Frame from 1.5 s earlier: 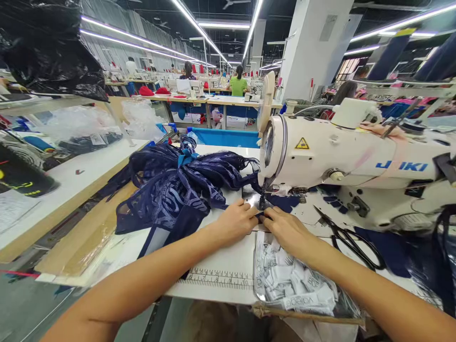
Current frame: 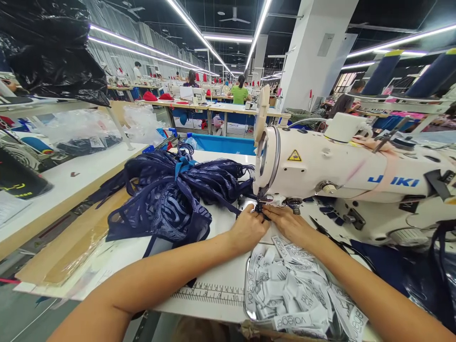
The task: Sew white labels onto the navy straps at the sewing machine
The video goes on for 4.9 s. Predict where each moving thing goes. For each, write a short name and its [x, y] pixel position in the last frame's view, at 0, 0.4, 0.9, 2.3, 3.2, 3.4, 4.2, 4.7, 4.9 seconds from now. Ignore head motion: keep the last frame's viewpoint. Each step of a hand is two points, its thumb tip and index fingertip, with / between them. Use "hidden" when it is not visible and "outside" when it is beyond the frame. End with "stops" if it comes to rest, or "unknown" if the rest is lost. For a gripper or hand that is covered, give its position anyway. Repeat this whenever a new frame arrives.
navy lace garment with straps: [259, 211] [261, 209] [258, 211] [257, 211] [258, 209] [258, 209] [250, 196] stops
left hand: [261, 224]/[260, 226] [261, 220]/[261, 224] [245, 219]/[255, 218] [243, 223]/[256, 219] [244, 221]/[255, 216] [242, 215]/[254, 212] [248, 208]/[251, 203] stops
right hand: [277, 218]/[260, 213] [276, 216]/[260, 210] [267, 225]/[258, 217] [271, 224]/[260, 220] [268, 223]/[260, 216] [268, 223]/[260, 212] [284, 226]/[277, 231] [282, 228]/[275, 234] [279, 228]/[274, 235]

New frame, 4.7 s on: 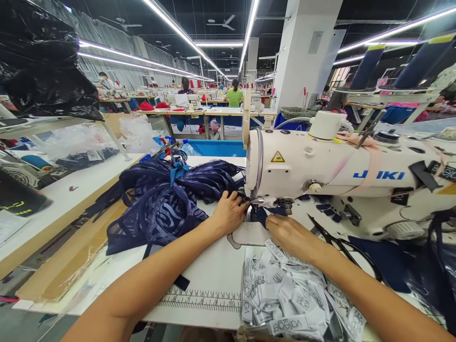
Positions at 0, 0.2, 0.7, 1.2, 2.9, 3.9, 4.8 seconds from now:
navy lace garment with straps: [245, 199] [245, 198] [245, 199] [246, 197] [252, 207] stops
left hand: [245, 211]/[247, 207] [244, 211]/[246, 207] [245, 211]/[247, 208] [248, 208]/[247, 205] [247, 208]/[247, 209] [252, 230]/[254, 233] [248, 222]/[250, 225]
right hand: [278, 229]/[271, 236] [275, 230]/[270, 237] [272, 229]/[268, 238] [269, 226]/[264, 234] unknown

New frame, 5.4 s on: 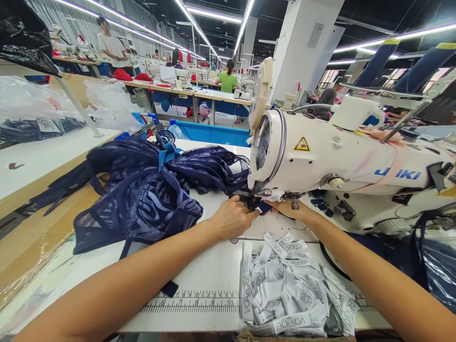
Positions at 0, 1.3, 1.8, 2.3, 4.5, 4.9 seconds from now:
navy lace garment with straps: hidden hidden hidden hidden [223, 263] [230, 255]
left hand: [249, 217]/[257, 212] [251, 215]/[256, 213] [254, 212]/[255, 213] [249, 213]/[250, 213] [216, 253]/[216, 255] [238, 258]/[235, 258]
right hand: [261, 200]/[279, 211] [261, 200]/[278, 212] [258, 202]/[275, 211] [265, 200]/[276, 214] [277, 207]/[265, 205] [329, 222]/[325, 224]

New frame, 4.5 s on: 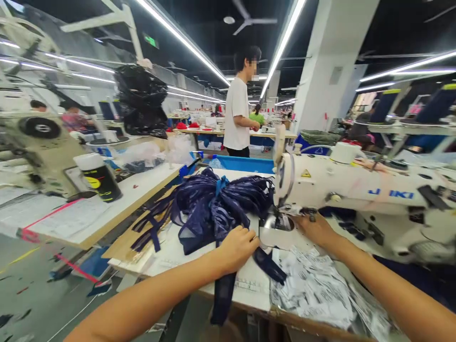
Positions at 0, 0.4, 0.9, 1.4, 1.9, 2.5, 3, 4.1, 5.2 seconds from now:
navy lace garment with straps: [256, 255] [262, 237] [277, 216] [275, 225] [270, 234] [267, 235] [259, 227] [275, 216] [277, 222]
white label: hidden hidden [350, 269] [348, 249] [282, 230] [278, 229] [269, 222] hidden hidden
left hand: [251, 246]/[251, 248] [267, 238]/[265, 241] [291, 219]/[285, 223] [286, 224]/[282, 226] [288, 225]/[282, 235] [287, 231]/[283, 233] [275, 225]/[270, 225] [275, 225]/[271, 228] [276, 229]/[273, 232]
right hand: [301, 221]/[291, 219] [348, 233]/[344, 236] [361, 279]/[349, 271] [348, 239]/[348, 245] [286, 221]/[289, 226] [282, 224]/[286, 229] [389, 297]/[372, 282] [322, 206]/[316, 206] [286, 227]/[287, 232]

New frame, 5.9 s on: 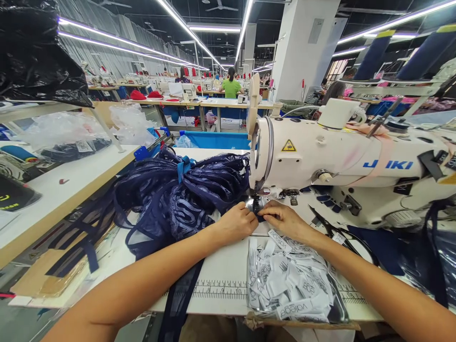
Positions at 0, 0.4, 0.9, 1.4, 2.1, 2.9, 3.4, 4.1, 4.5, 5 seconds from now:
navy lace garment with straps: [256, 215] [258, 216] [258, 213] [256, 207] [258, 204] stops
left hand: [253, 221]/[251, 223] [252, 222]/[251, 224] [252, 228]/[251, 229] [255, 223]/[255, 226] [259, 219]/[259, 220] [243, 216]/[255, 213] [246, 223]/[256, 213] [245, 217]/[256, 213] [243, 218]/[255, 213] [242, 214]/[254, 211]
right hand: [265, 215]/[256, 218] [267, 217]/[256, 219] [273, 219]/[260, 217] [275, 214]/[259, 210] [274, 210]/[259, 206] [265, 220]/[257, 211] [269, 216]/[258, 215] [269, 217]/[258, 215] [268, 217]/[258, 214] [264, 218]/[257, 210]

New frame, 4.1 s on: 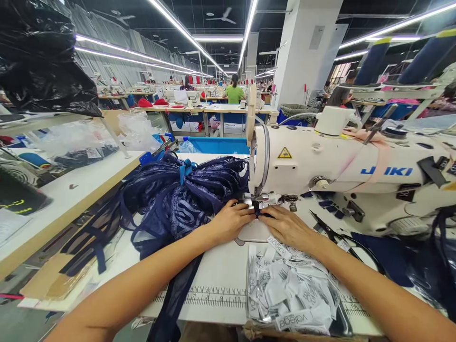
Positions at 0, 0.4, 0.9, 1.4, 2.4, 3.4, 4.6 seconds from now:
navy lace garment with straps: [256, 210] [257, 210] [256, 209] [252, 204] [248, 198] [212, 226] hidden
left hand: [245, 223]/[256, 219] [244, 224]/[256, 219] [243, 220]/[255, 216] [243, 213]/[244, 212] [245, 208]/[250, 203] [229, 216]/[235, 215] [229, 230]/[234, 229]
right hand: [269, 223]/[259, 221] [269, 223]/[258, 220] [265, 224]/[258, 216] [268, 213]/[263, 205] [279, 226]/[273, 229] [282, 216]/[272, 215] [335, 248]/[326, 251]

